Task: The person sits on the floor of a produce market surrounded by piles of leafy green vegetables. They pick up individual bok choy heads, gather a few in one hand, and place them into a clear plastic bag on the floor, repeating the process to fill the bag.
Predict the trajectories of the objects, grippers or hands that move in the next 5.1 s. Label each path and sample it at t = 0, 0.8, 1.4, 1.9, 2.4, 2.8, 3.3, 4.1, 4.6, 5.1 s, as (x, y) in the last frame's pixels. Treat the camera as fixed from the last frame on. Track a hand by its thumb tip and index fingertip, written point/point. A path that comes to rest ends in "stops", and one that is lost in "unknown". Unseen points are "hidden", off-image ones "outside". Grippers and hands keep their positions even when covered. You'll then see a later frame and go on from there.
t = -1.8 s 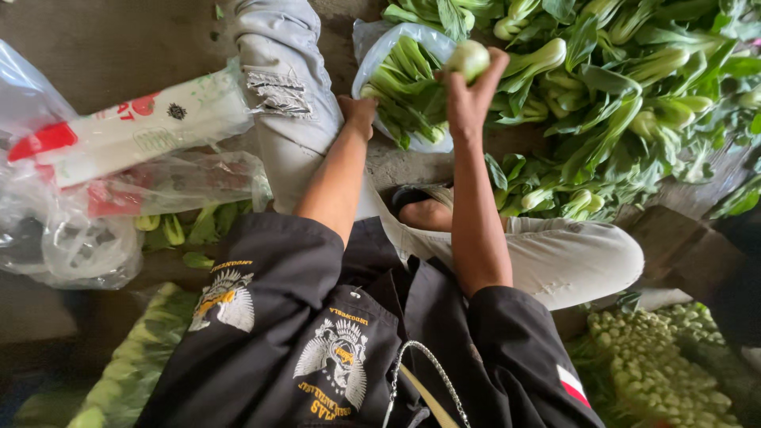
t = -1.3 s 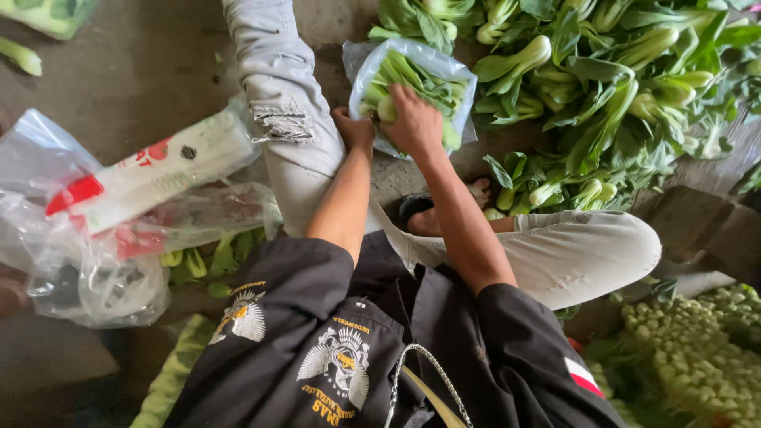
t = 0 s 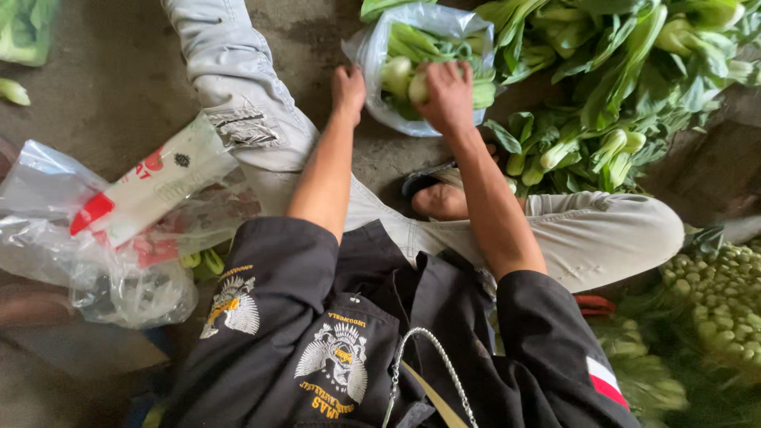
clear plastic bag of bok choy: (426, 69) (428, 73) (422, 85) (422, 85) (422, 85) (422, 85) (422, 85) (422, 85) (417, 82) (431, 76)
bunch of bok choy: (416, 83) (499, 74) (536, 97) (539, 85) (497, 69) (373, 46) (423, 76) (326, 54) (392, 147) (381, 143)
left hand: (355, 46)/(355, 55) (373, 32)/(369, 27) (427, 91)/(467, 51) unknown
right hand: (407, 91)/(414, 55) (486, 70)/(514, 43) (519, 86)/(551, 66) (524, 75)/(553, 57) (482, 75)/(504, 30) (522, 50)/(565, 29) (428, 83)/(465, 32) (454, 62)/(462, 42) (403, 104)/(396, 99) (412, 110)/(410, 103)

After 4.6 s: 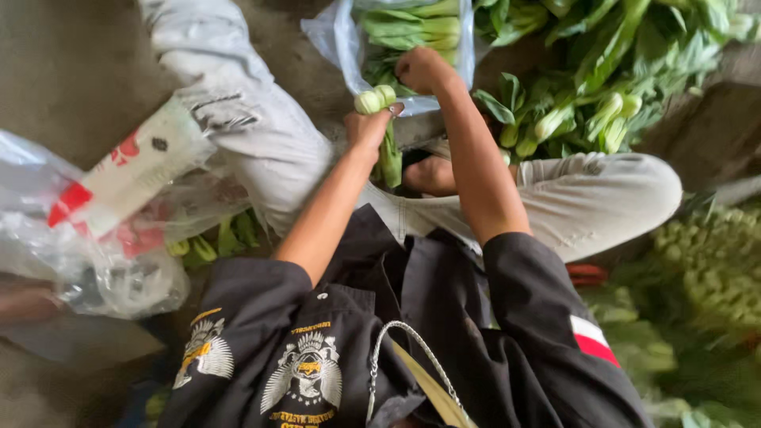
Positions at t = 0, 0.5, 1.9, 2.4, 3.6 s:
clear plastic bag of bok choy: (402, 45) (417, 39) (417, 37) (407, 34) (404, 37)
bunch of bok choy: (379, 119) (367, 116) (309, 11) outside outside
left hand: (405, 95)/(384, 97) (390, 95)/(380, 94) outside outside outside
right hand: (388, 72)/(381, 67) (398, 78)/(396, 71) (381, 39)/(385, 14) (347, 8)/outside outside

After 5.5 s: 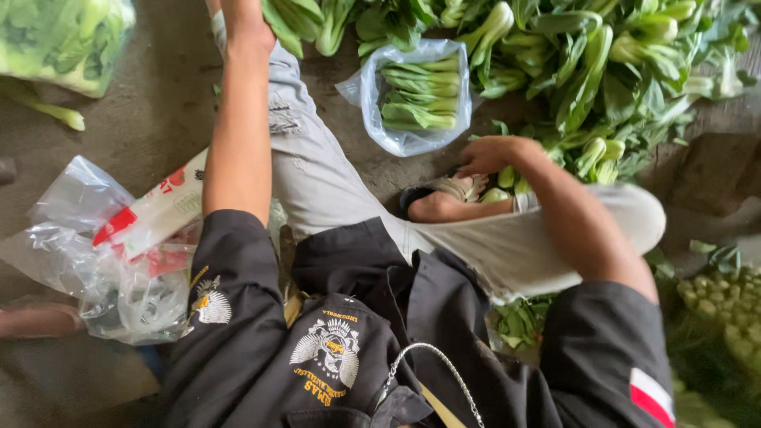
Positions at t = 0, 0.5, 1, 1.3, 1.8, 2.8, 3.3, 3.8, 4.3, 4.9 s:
bunch of bok choy: hidden (312, 28) (315, 20) (312, 27) (361, 32) (366, 37) (389, 52) (394, 59) (403, 61) (355, 75)
right hand: (456, 172)/(458, 162) outside unknown

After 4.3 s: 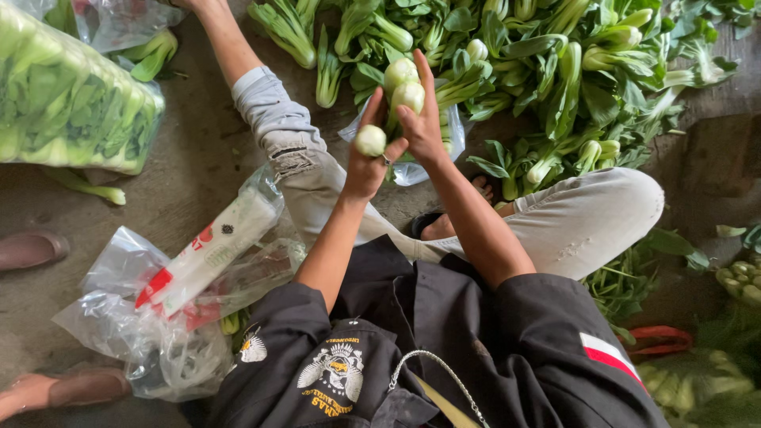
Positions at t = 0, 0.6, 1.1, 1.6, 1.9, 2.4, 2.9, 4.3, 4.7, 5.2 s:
bunch of bok choy: (392, 105) (352, 123) (368, 126) (392, 149) (431, 134) (485, 113) (458, 113) (414, 123) (405, 127) (417, 135)
left hand: (398, 140)/(374, 94) (331, 102)/(338, 78) (345, 104)/(362, 65) (383, 125)/(400, 99) (398, 101)/(409, 90) (336, 91)/(303, 96) (319, 57)/(287, 39) (380, 73)/(408, 41) (386, 89)/(418, 59) (385, 98)/(415, 78)
right hand: (402, 108)/(414, 52) (341, 177)/(357, 96) (345, 183)/(385, 86) (376, 196)/(409, 110) (418, 162)/(433, 121) (501, 126)/(482, 83) (477, 130)/(461, 100) (391, 191)/(433, 93) (377, 198)/(423, 93) (393, 180)/(450, 92)

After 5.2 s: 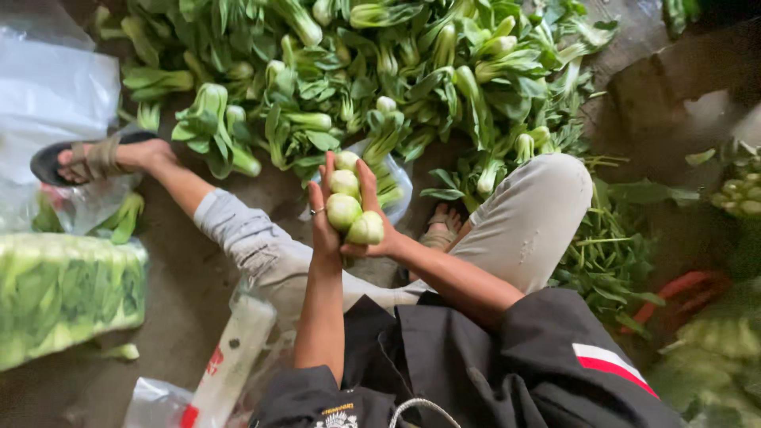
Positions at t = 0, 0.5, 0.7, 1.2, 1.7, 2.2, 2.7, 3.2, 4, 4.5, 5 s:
bunch of bok choy: (350, 202) (336, 207) (335, 204) (341, 211) (346, 201) (351, 207) (355, 200) (385, 176) (354, 186) (407, 144) (374, 162)
left hand: (309, 184)/(332, 156) (292, 184)/(314, 155) (296, 172)/(332, 163) (280, 180)/(316, 153) (326, 202)/(347, 185) (315, 200)/(336, 186) (328, 184)/(325, 165) (388, 200)/(362, 138) (333, 194)/(341, 164) (434, 221)/(419, 177) (334, 199)/(318, 212)
right hand: (341, 251)/(360, 157) (334, 273)/(342, 169) (324, 269)/(340, 171) (339, 287)/(350, 180) (349, 258)/(362, 171) (356, 183)/(333, 187) (376, 197)/(354, 160) (394, 228)/(397, 147) (358, 204)/(357, 167) (434, 144)/(400, 140) (395, 173)/(376, 164)

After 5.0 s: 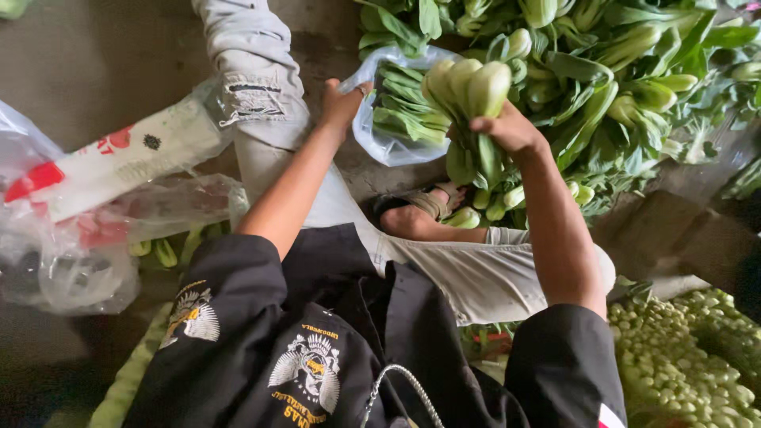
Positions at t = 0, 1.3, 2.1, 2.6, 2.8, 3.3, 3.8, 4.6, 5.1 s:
clear plastic bag of bok choy: (402, 107) (404, 114) (388, 100) (400, 84) (404, 90) (404, 86) (402, 105) (397, 96) (396, 94)
bunch of bok choy: (468, 105) (401, 104) (387, 92) (391, 76) (391, 76) (391, 76) (393, 97) stops
left hand: (372, 77)/(342, 71) (363, 138)/(355, 134) (330, 58)/(302, 43) (357, 90)/(343, 87) (359, 93)/(347, 93) (360, 100)/(348, 95) (359, 106)/(347, 98) (315, 75)/(311, 49) (339, 57)/(347, 42)
right hand: (472, 132)/(453, 92) (367, 138)/(379, 77) (350, 130)/(361, 46) (363, 109)/(359, 91) (365, 102)/(367, 88) (362, 89)/(371, 67) (360, 120)/(364, 93) (361, 77)/(366, 35) (359, 66)/(368, 25)

